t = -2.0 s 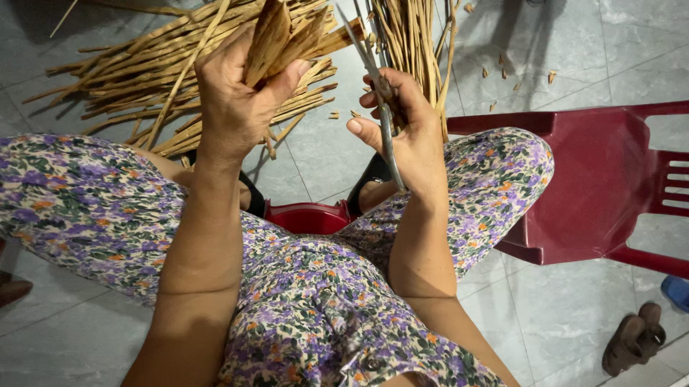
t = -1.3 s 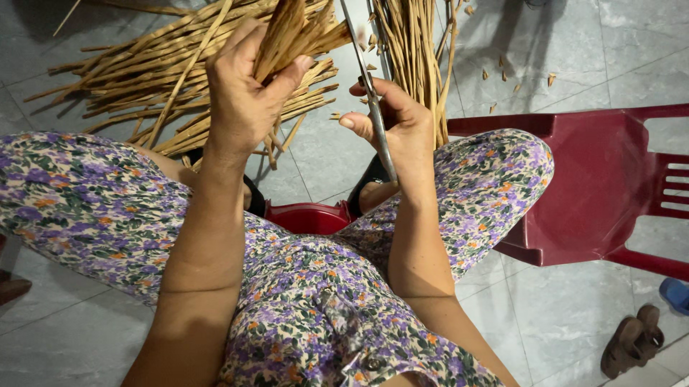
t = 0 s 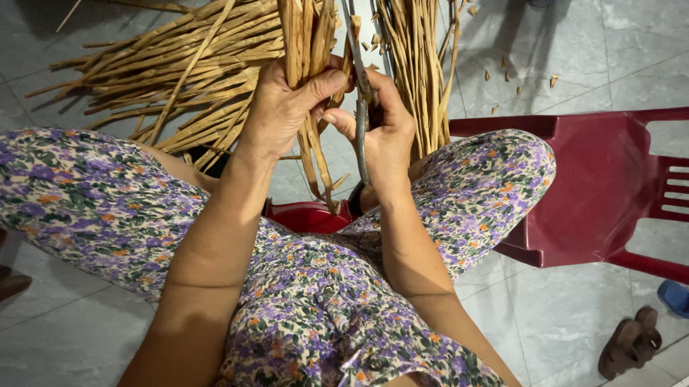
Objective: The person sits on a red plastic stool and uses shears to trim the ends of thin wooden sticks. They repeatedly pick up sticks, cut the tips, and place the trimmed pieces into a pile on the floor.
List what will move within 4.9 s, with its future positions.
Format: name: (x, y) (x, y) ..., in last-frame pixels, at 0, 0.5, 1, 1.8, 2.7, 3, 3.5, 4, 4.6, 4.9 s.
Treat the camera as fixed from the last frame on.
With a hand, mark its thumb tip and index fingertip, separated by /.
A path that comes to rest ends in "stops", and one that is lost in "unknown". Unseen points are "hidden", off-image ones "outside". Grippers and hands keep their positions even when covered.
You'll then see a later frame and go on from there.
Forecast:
large metal shears: (363, 91) (359, 92) (370, 165) (446, 45) (408, 59) (481, 54) (453, 78) (396, 89) (361, 106) (360, 107)
bundle of dried sticks: (305, 75) (305, 76) (340, 148) (429, 89) hidden hidden hidden hidden hidden hidden
thin dried stick: hidden hidden hidden (268, 77) (282, 56) (367, 62) (362, 120) (324, 119) (322, 121) (320, 125)
left hand: (338, 79)/(339, 74) (329, 70)/(335, 60) (352, 149)/(363, 125) (349, 114)/(354, 86) (288, 52)/(281, 45) (356, 80)/(356, 73) (356, 101)/(355, 75) (340, 87)/(337, 75) (330, 86)/(330, 67) (332, 83)/(330, 69)
right hand: (324, 115)/(352, 73) (328, 106)/(344, 85) (354, 85)/(330, 104) (445, 53)/(456, 20) (383, 60)/(404, 41) (444, 45)/(481, 26) (382, 84)/(434, 56) (341, 125)/(383, 76) (319, 141)/(358, 88) (317, 138)/(353, 87)

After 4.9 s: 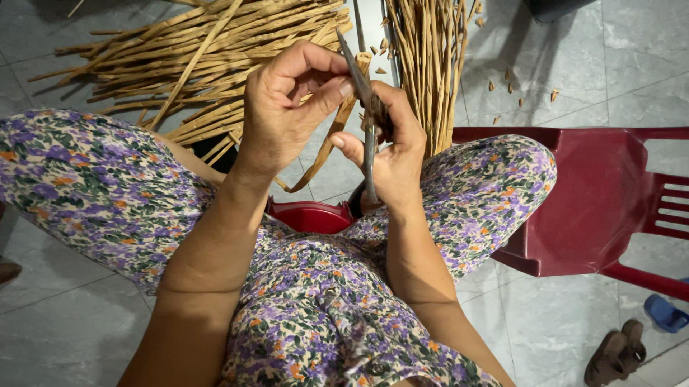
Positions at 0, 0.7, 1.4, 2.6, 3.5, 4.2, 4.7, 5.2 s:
large metal shears: (371, 111) (379, 77) (377, 86) (407, 86) (377, 94) (378, 99) (379, 83) (388, 77)
thin dried stick: (337, 127) (305, 119) (271, 83) (323, 80) (317, 95) (320, 96) (287, 104) (244, 119)
thin dried stick: hidden hidden (292, 63) (367, 87) (352, 97) (349, 105) (308, 101) (265, 124)
thin dried stick: (196, 59) (196, 59) (196, 59) (196, 59) (196, 59) (196, 59) (196, 59) (186, 74)
left hand: (347, 86)/(345, 72) (325, 54)/(326, 53) (282, 78)/(268, 61) (372, 83)/(352, 62) (359, 73)/(362, 68) (363, 83)/(360, 79) (307, 27)/(314, 36) (221, 16)/(208, 7)
right hand: (328, 139)/(365, 91) (350, 95)/(359, 86) (360, 93)/(359, 85) (369, 97)/(403, 68) (337, 120)/(378, 72) (339, 117)/(376, 78) (351, 103)/(364, 80) (371, 92)/(370, 81)

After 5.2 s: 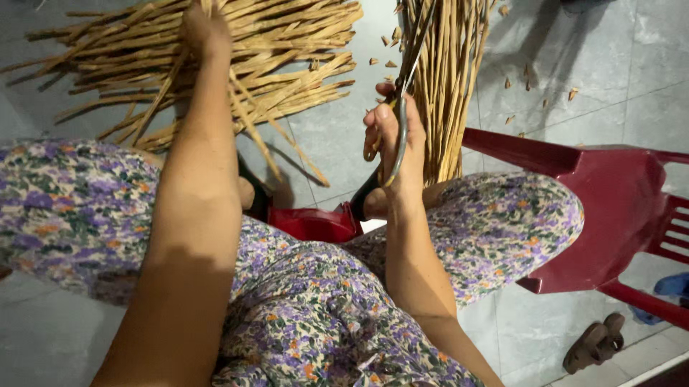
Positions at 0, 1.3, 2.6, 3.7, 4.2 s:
large metal shears: (402, 88) (465, 94) (381, 123) stops
thin dried stick: (242, 113) (298, 105) (296, 101) (310, 109) (307, 110)
thin dried stick: (264, 116) (302, 118) (313, 89) (327, 92) (323, 95)
thin dried stick: (178, 65) (402, 131) (351, 132) (353, 138) (351, 142)
left hand: outside (333, 88)/(340, 86) (344, 85)/(355, 73) (351, 96)/(361, 86) (355, 109)/(353, 100)
right hand: (383, 105)/(381, 89) (406, 98)/(440, 74) (333, 159)/(382, 99) (334, 160)/(385, 107) (330, 165)/(386, 106)

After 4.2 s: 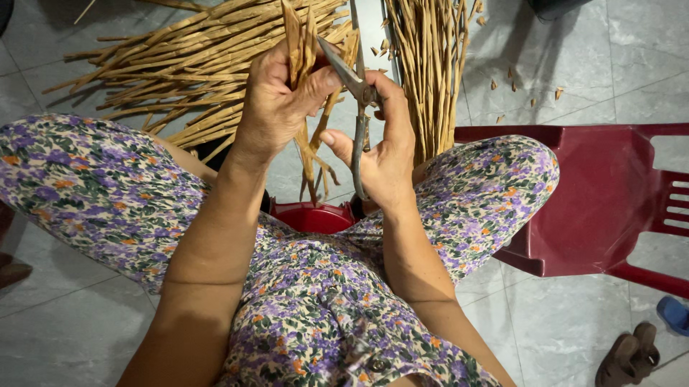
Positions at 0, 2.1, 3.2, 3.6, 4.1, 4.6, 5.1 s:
large metal shears: (363, 99) (397, 82) (446, 71) (455, 82) (390, 93) (372, 97) (373, 98)
thin dried stick: (295, 81) (260, 129) (298, 80) (304, 93) stops
thin dried stick: (308, 67) (291, 124) (303, 102) (315, 100) (317, 89) stops
thin dried stick: hidden hidden (358, 58) (364, 107) (347, 86) (342, 90) (348, 92)
left hand: (337, 77)/(336, 72) (273, 33)/(259, 25) (328, 74)/(324, 69) (341, 96)/(343, 89) (350, 82)/(352, 77) (343, 77)/(347, 74) (351, 80)/(350, 78)
right hand: (319, 136)/(368, 80) (383, 84)/(381, 77) (410, 73)/(439, 56) (399, 89)/(435, 63) (348, 113)/(388, 67) (328, 120)/(371, 72) (333, 117)/(363, 83)

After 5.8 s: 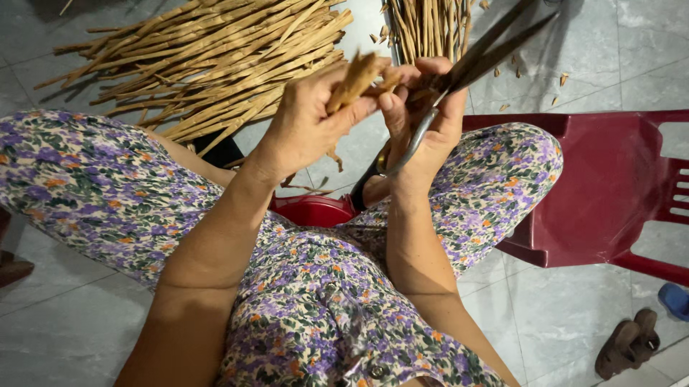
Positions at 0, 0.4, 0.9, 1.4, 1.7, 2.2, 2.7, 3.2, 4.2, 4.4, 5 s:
large metal shears: (444, 86) (468, 99) (457, 90) (479, 88) (483, 91) (465, 89) (432, 87) (427, 87) (369, 102) (371, 102) (364, 100)
thin dried stick: (337, 99) (345, 99) (345, 98) (330, 91) (301, 72) (325, 92) (297, 80) (289, 78) (284, 77) (283, 77) (289, 78)
thin dried stick: (382, 86) (371, 87) (373, 96) (364, 120) (366, 118) (371, 83) (352, 96) (339, 100) (333, 98) (333, 98) (339, 97)
left hand: (377, 104)/(382, 66) (382, 106)/(383, 53) (370, 109)/(383, 62) (359, 88)/(368, 84) (331, 54)/(332, 47) (373, 94)/(368, 76) (352, 91)/(337, 78) (340, 73)/(337, 60) (327, 64)/(333, 58) (331, 75)/(333, 64) (337, 79)/(343, 68)
right hand: (380, 93)/(420, 71) (394, 93)/(442, 70) (382, 99)/(422, 72) (409, 104)/(443, 71) (408, 100)/(445, 76) (395, 102)/(429, 71) (370, 105)/(402, 73) (371, 106)/(402, 67) (329, 138)/(363, 79) (325, 131)/(363, 77) (322, 133)/(361, 76)

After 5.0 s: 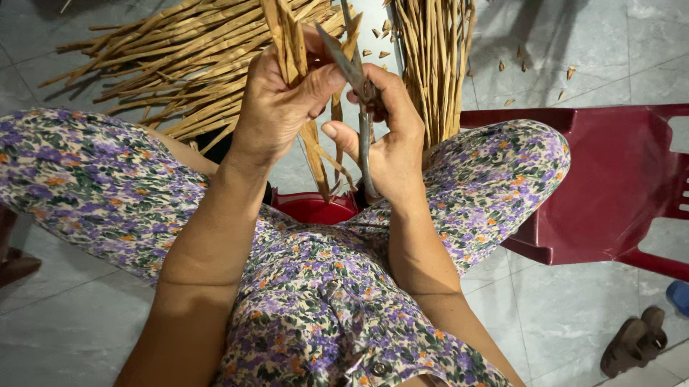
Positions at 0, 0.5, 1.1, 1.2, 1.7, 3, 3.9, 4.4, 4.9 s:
large metal shears: (364, 95) (360, 87) (413, 66) (451, 67) (499, 63) outside outside outside outside
thin dried stick: (287, 73) (288, 72) (244, 78) hidden hidden outside outside outside outside
left hand: (336, 73)/(342, 62) (341, 70)/(337, 52) (260, 13)/(260, 24) unknown
right hand: (322, 128)/(361, 70) (325, 106)/(350, 65) (397, 61)/(392, 53) (442, 60)/(427, 49) (469, 83)/(463, 64) outside outside outside outside

